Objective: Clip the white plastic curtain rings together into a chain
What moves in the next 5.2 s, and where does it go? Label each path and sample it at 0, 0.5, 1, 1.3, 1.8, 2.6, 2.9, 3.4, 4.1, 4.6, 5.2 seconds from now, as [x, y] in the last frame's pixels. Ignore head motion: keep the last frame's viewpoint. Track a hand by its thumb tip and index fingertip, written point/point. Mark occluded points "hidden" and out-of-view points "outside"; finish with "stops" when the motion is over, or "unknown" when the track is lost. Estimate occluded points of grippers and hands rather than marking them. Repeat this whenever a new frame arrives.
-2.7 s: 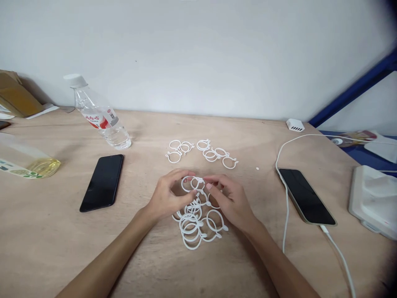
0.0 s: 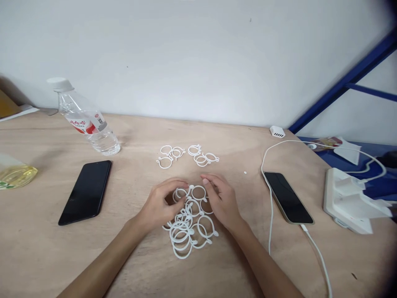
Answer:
white plastic curtain ring: [200, 160] [202, 162] [199, 167] [181, 184] [184, 189] [185, 193] hidden hidden hidden hidden hidden
white plastic curtain ring: [202, 162] [203, 164] [202, 170] [204, 171] [204, 171] [203, 172] [202, 172] [182, 185] [180, 185] hidden hidden
white plastic curtain ring: [211, 157] [211, 157] [211, 157] [211, 157] [211, 157] [211, 157] [211, 157] [211, 157] [211, 157] [207, 169] [182, 185]
left hand: [184, 197]/[191, 189] [186, 191]/[191, 197] [184, 185]/[185, 175] [180, 183]/[185, 184] [189, 196]/[189, 179] [190, 200]/[194, 183] [188, 191]/[193, 186] [188, 192]/[186, 175] [187, 192]/[187, 177] [189, 190]/[193, 181] [189, 193]/[188, 182]
right hand: [207, 180]/[200, 178] [204, 169]/[201, 166] [199, 177]/[196, 178] [188, 196]/[182, 194] [194, 186]/[191, 185] [209, 177]/[209, 172] [209, 176]/[208, 176] [192, 187]/[188, 183] [205, 175]/[201, 170] [214, 173]/[209, 173] [195, 186]/[189, 182]

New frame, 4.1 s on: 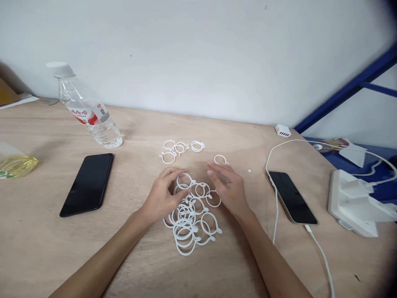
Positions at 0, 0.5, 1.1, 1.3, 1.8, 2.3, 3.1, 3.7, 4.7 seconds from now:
white plastic curtain ring: [220, 161] [213, 165] [188, 181] [188, 181] [189, 184] [193, 189] hidden hidden hidden
white plastic curtain ring: [168, 157] [168, 157] [168, 157] [168, 157] [168, 157] [172, 164] [187, 185] [188, 189] hidden
white plastic curtain ring: [169, 145] [169, 145] [169, 145] [169, 145] [169, 145] [169, 145] [169, 145] [169, 145] [161, 161]
left hand: [191, 188]/[191, 172] [194, 186]/[197, 177] [194, 189]/[193, 177] [194, 189]/[193, 181] [196, 191]/[193, 184] [179, 175]/[175, 172] [186, 193]/[185, 192] [190, 197]/[185, 195] [165, 165]/[165, 166]
right hand: [210, 172]/[206, 166] [219, 170]/[213, 169] [200, 181]/[194, 178] [199, 181]/[193, 178] [200, 183]/[194, 183] [206, 177]/[201, 179] [198, 181]/[193, 177] [201, 181]/[198, 183] [202, 180]/[199, 184]

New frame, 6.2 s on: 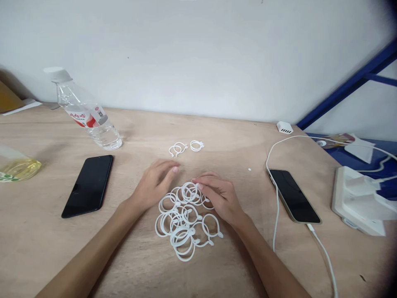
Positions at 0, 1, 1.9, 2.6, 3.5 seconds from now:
white plastic curtain ring: [175, 150] [177, 163] [170, 160] [173, 171] [183, 179]
white plastic curtain ring: [179, 147] [182, 156] [202, 162] stops
left hand: [177, 168]/[181, 165] [175, 167]/[176, 169] [173, 163]/[173, 163] [174, 178]/[181, 164] [184, 184]/[189, 173]
right hand: [199, 183]/[190, 183] [196, 169]/[186, 160] [210, 164]/[202, 159] [204, 171]/[196, 167] [195, 176]/[188, 177]

